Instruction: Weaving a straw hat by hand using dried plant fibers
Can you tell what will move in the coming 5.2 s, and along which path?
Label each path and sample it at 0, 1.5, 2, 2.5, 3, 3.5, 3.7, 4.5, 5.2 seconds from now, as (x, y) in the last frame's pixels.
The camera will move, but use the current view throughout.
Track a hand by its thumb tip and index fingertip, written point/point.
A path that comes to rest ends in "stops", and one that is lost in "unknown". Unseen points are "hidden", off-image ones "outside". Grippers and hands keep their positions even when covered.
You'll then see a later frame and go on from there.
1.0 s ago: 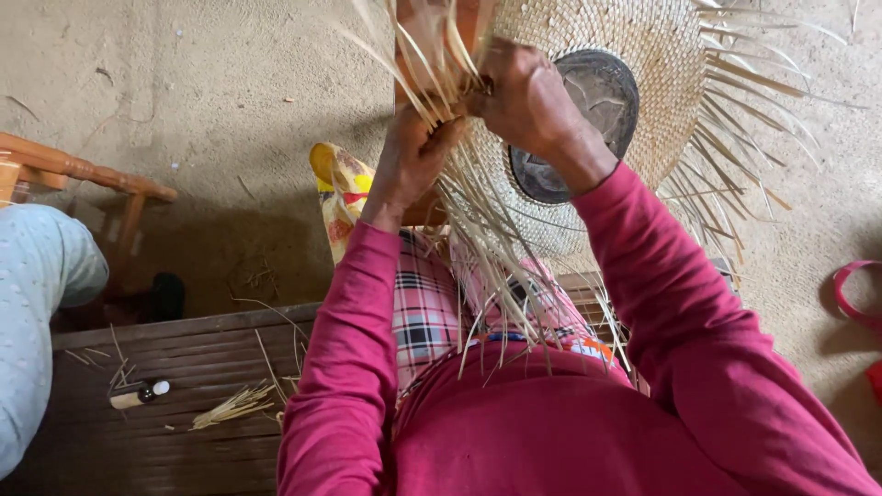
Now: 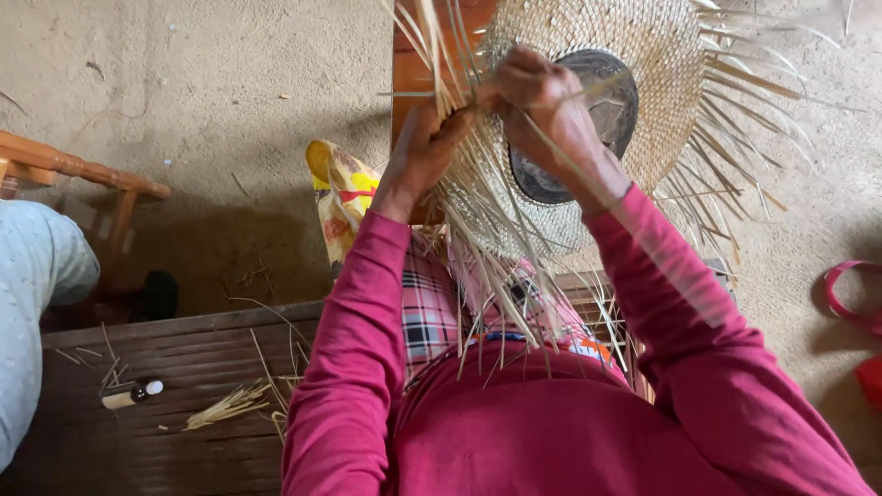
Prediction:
left hand: (475, 116)/(466, 131) (465, 116)/(470, 104) (470, 109)/(475, 115) (490, 110)/(475, 86) (487, 119)/(461, 94) (483, 105)/(451, 131) (461, 120)/(446, 132) (437, 150)/(440, 155) (439, 137)/(432, 154)
right hand: (494, 87)/(482, 106) (495, 118)/(496, 129) (500, 54)/(499, 74) (505, 74)/(507, 88) (484, 85)/(493, 91) (519, 80)/(523, 91) (487, 142)/(443, 147) (504, 104)/(484, 92) (437, 138)/(444, 140)

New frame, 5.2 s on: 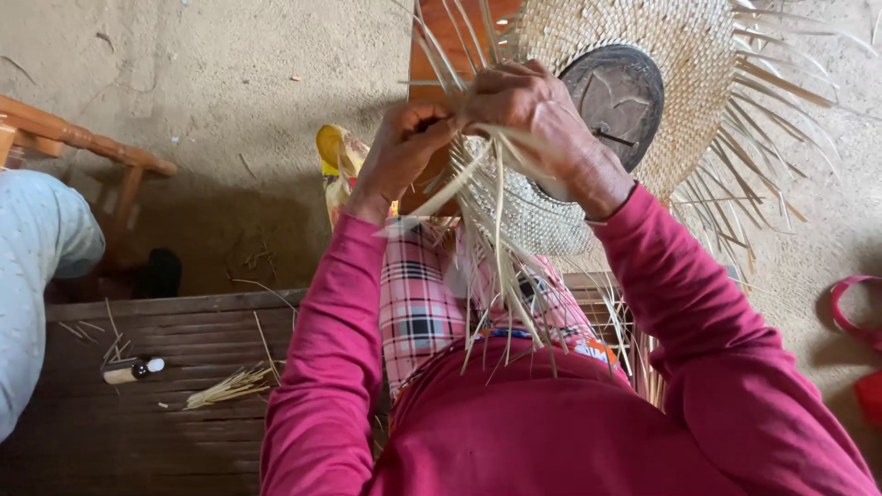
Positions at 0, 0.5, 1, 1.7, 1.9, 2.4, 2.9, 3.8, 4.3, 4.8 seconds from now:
left hand: (458, 124)/(450, 141) (458, 121)/(462, 138) (477, 114)/(475, 130) (480, 108)/(483, 125) (483, 106)/(497, 96) (488, 104)/(501, 95) (496, 100)/(504, 107) (511, 90)/(505, 112) (511, 88)/(516, 98) (459, 79)/(468, 106)
right hand: (456, 125)/(463, 128) (457, 124)/(475, 106) (479, 93)/(481, 99) (484, 88)/(486, 100) (480, 79)/(496, 79) (481, 79)/(497, 76) (501, 65)/(510, 74) (515, 84)/(525, 102) (507, 82)/(516, 70) (517, 75)/(525, 90)

